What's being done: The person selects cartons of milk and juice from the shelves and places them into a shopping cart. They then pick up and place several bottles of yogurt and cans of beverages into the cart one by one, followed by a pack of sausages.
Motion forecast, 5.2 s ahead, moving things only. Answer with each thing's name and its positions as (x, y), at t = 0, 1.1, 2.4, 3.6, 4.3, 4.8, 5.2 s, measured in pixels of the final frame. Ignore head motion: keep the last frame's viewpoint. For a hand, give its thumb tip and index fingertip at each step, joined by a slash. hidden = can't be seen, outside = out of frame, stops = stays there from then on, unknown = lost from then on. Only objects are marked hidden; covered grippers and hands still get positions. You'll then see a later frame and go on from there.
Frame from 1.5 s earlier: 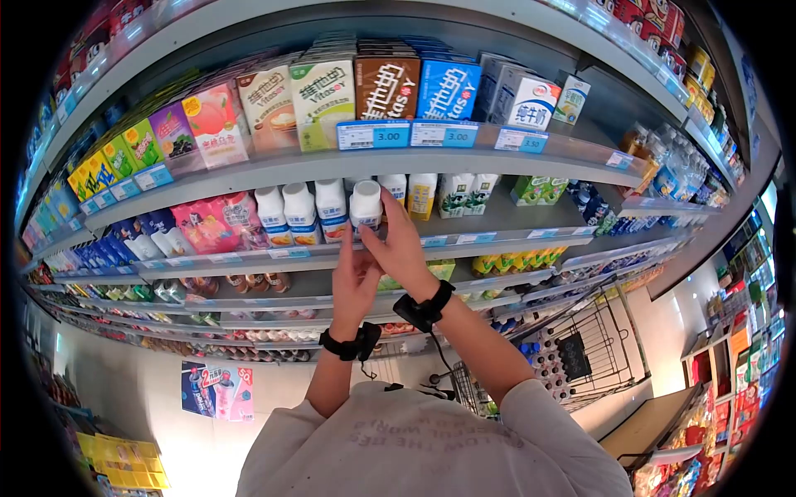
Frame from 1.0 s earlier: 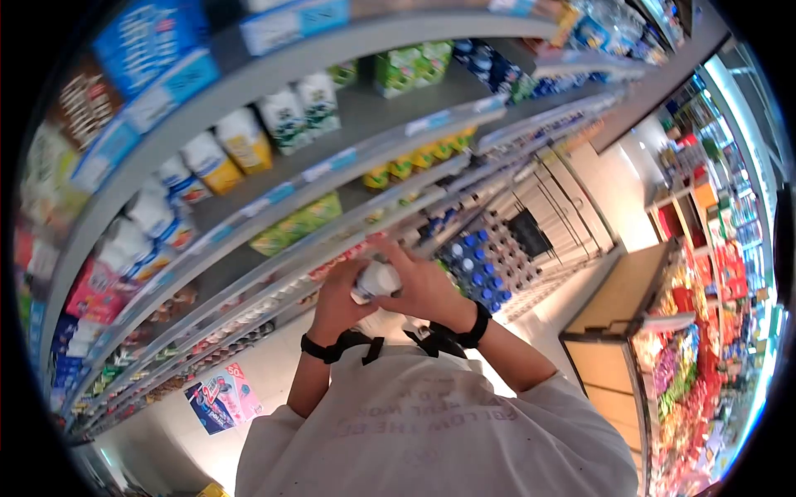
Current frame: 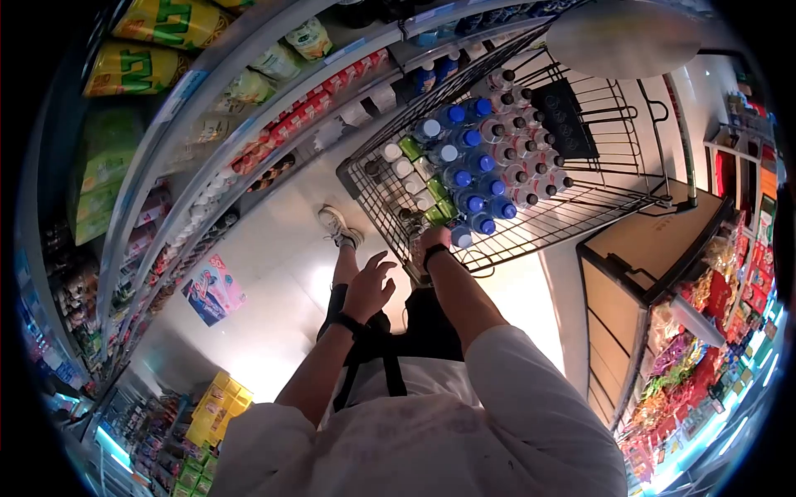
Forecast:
left hand: (392, 280)/(394, 262) (54, 339)/(40, 333) (368, 295)/(376, 242) (280, 277)/(286, 267) unknown

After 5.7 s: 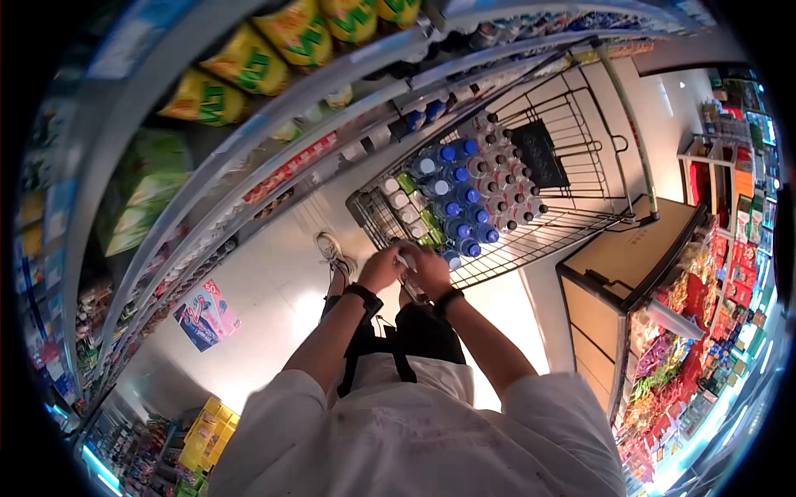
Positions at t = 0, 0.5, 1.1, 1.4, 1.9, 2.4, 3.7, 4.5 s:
left hand: (403, 262)/(404, 246) (392, 261)/(393, 251) (224, 300)/(225, 284) (86, 352)/(74, 341) (59, 350)/(43, 348) (61, 349)/(45, 347) (392, 263)/(385, 241) (286, 303)/(290, 293)
right hand: (409, 267)/(407, 245) (405, 246)/(409, 246) (387, 274)/(394, 263) (160, 336)/(149, 322) unknown

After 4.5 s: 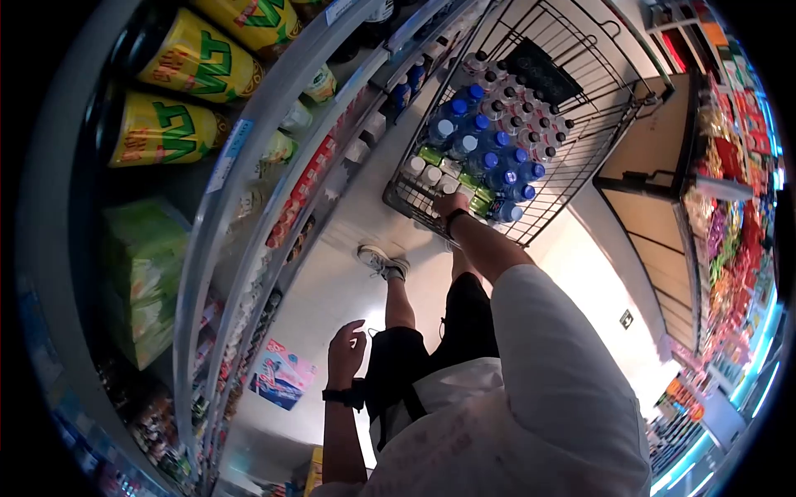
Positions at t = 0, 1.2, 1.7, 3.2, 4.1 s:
left hand: (361, 330)/(360, 319) (320, 381)/(320, 369) (306, 427)/(304, 417) (225, 490)/(220, 485) (205, 496)/(191, 496)
right hand: (441, 208)/(447, 206) (426, 284)/(427, 280) (463, 367)/(460, 356) outside outside

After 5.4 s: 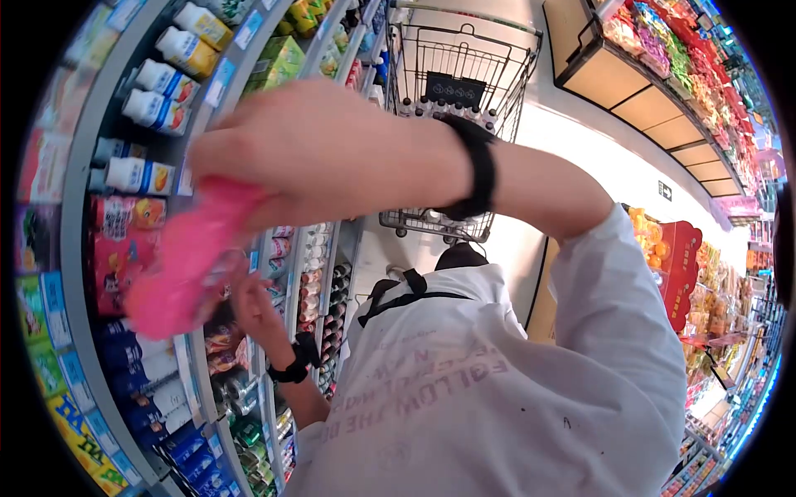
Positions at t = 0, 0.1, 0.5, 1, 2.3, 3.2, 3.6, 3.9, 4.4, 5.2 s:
white yogurt drink bottle: hidden hidden hidden hidden hidden (482, 202) (481, 216) (477, 216) (490, 198) (449, 151)
pink multipack of drinks: (193, 258) (309, 207) (422, 192) (405, 205) (417, 201) (425, 209) (427, 215) (424, 210) (412, 211) (412, 211)
left hand: (252, 284)/(249, 271) (291, 265)/(291, 254) (398, 250)/(402, 243) (428, 242)/(430, 237) (401, 204)/(413, 185) (416, 208)/(425, 196) (418, 214)/(426, 202) (414, 210)/(422, 199) (418, 211)/(415, 204) (466, 159)/(440, 149)
right hand: (247, 225)/(225, 173) (354, 196)/(345, 148) (436, 188)/(441, 181) (416, 204)/(418, 198) (427, 216)/(429, 216) (484, 202)/(493, 197) (485, 216)/(490, 207) (480, 219)/(486, 210) (494, 203)/(499, 190) (460, 157)/(450, 135)

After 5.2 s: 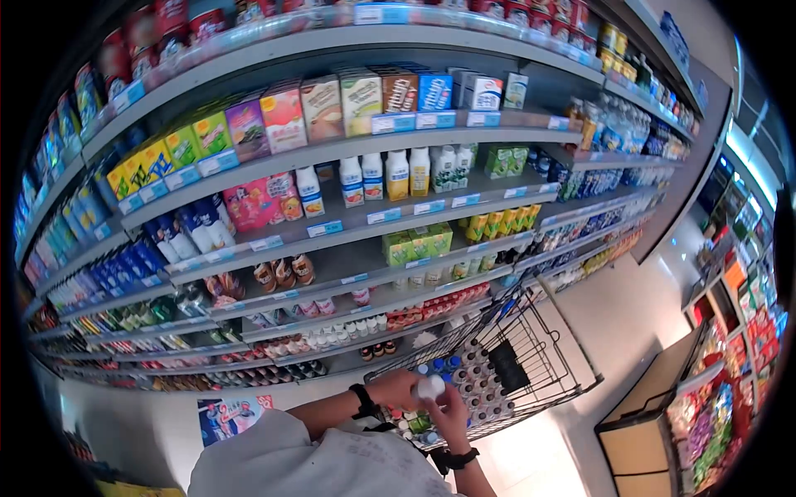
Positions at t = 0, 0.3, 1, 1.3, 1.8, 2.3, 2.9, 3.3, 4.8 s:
white yogurt drink bottle: (429, 389) (348, 284) (327, 260) (358, 204) (354, 188) (343, 181) (335, 186) stops
blue and white bottle: (219, 217) (219, 217) (219, 217) (219, 217) (219, 217) (219, 217) (219, 217) (217, 224) (494, 412)
wire shopping cart: (488, 373) (488, 373) (488, 373) (488, 373) (488, 373) (488, 373) (488, 373) (488, 373) (445, 398)
left hand: (427, 401)/(426, 383) (338, 270)/(346, 267) (310, 270)/(301, 239) (237, 268)/(237, 249) (194, 290)/(192, 284) (213, 315)/(215, 307) (204, 330)/(207, 326) (202, 334)/(206, 331) (386, 448)/(388, 440)
right hand: (426, 397)/(438, 382) (408, 387)/(407, 377) (294, 264)/(311, 238) (327, 206)/(347, 188) (332, 192)/(349, 172) (316, 178)/(332, 161) (206, 237)/(211, 217) (204, 224)/(215, 204) (493, 414)/(501, 405)

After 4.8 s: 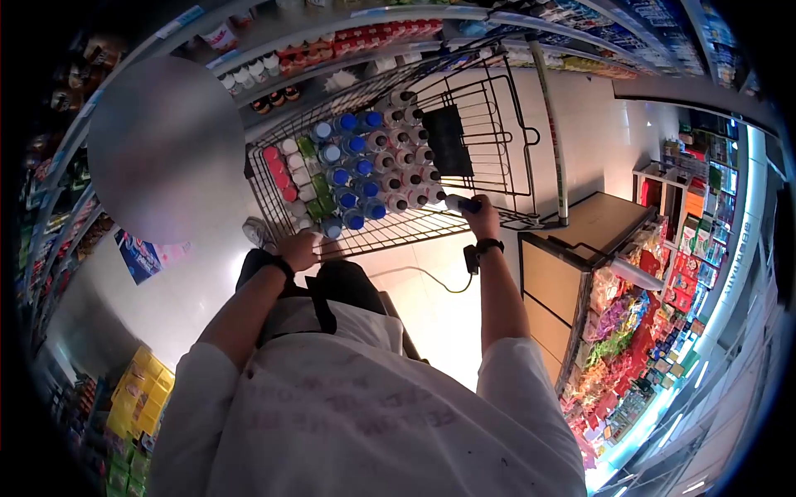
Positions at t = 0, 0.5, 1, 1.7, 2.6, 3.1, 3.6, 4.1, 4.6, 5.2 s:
blue and white bottle: hidden hidden hidden hidden hidden hidden (130, 210) (404, 242) (416, 200) hidden
wire shopping cart: (392, 164) (391, 165) (394, 164) (388, 164) (340, 157) stops
left hand: (316, 251)/(317, 237) (293, 273)/(293, 259) (287, 256)/(280, 242) (261, 264)/(250, 271) unknown
right hand: (462, 207)/(473, 196) (474, 202)/(473, 194) (464, 235)/(473, 219) (549, 178)/(553, 181) unknown

